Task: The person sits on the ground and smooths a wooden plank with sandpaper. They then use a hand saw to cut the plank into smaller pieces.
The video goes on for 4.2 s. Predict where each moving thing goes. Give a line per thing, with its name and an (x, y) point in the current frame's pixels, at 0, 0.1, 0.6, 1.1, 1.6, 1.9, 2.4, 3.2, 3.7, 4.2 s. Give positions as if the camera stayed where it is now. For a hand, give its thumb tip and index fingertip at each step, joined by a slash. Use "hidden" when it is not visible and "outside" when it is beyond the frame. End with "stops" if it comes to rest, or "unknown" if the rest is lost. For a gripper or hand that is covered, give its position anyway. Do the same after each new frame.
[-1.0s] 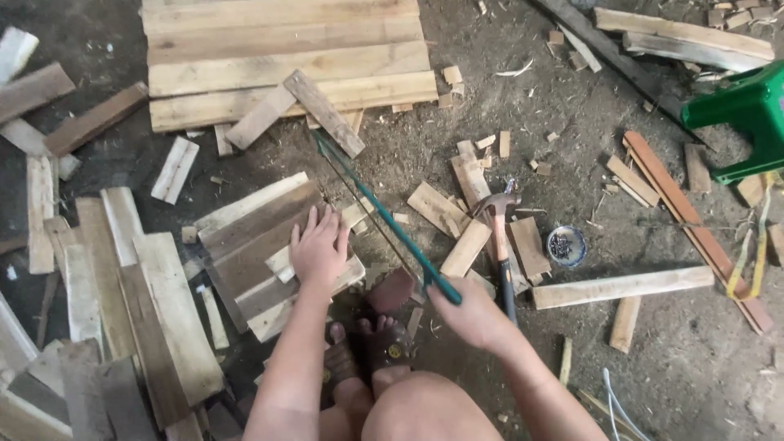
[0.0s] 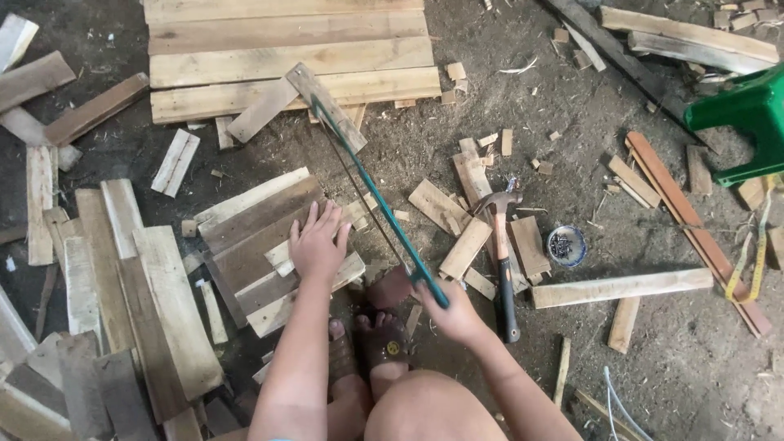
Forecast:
teal hacksaw: (377, 206) (385, 224) (382, 215) (382, 209) (362, 199) (366, 206) (379, 231) (386, 230) (354, 200) (373, 234)
short pale wooden plank: (321, 230) (321, 234) (319, 234) (316, 235) (314, 235) (312, 237) (309, 239) stops
right hand: (417, 290)/(423, 306) (433, 314)/(437, 328) (425, 279)/(434, 305) (426, 270)/(430, 293) (410, 273)/(415, 289) (412, 296)/(421, 315) (430, 306)/(446, 328) (431, 268)/(441, 299) (397, 262)/(407, 283) (424, 316)/(433, 338)

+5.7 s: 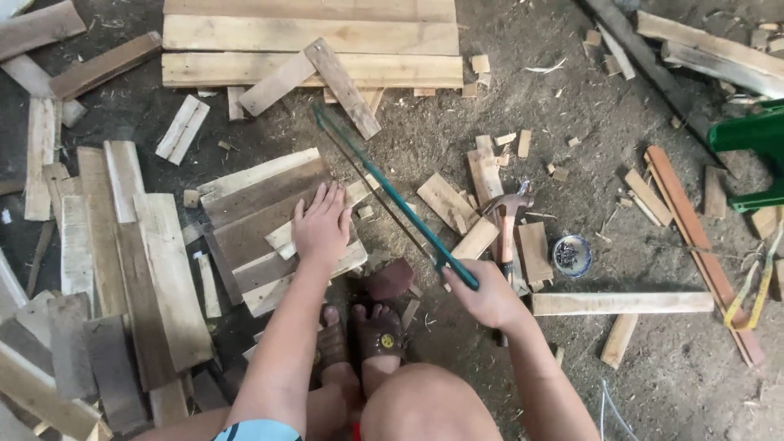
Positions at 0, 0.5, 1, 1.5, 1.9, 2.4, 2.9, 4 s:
teal hacksaw: (392, 198) (370, 174) (370, 182) (394, 171) (444, 169) (461, 200) (464, 203) (465, 174)
left hand: (348, 208)/(343, 186) (346, 204)/(340, 185) (347, 209)/(341, 187) (337, 200)/(334, 199) (336, 205)/(327, 204) (310, 213)/(309, 212) (193, 300)/(187, 286) (212, 346)/(196, 347)
right hand: (447, 273)/(462, 297) (419, 255)/(425, 268) (412, 275)/(423, 288) (427, 284)/(429, 305) (456, 284)/(450, 311) (467, 284)/(478, 297) (444, 293)/(463, 283) (430, 257)/(445, 236)

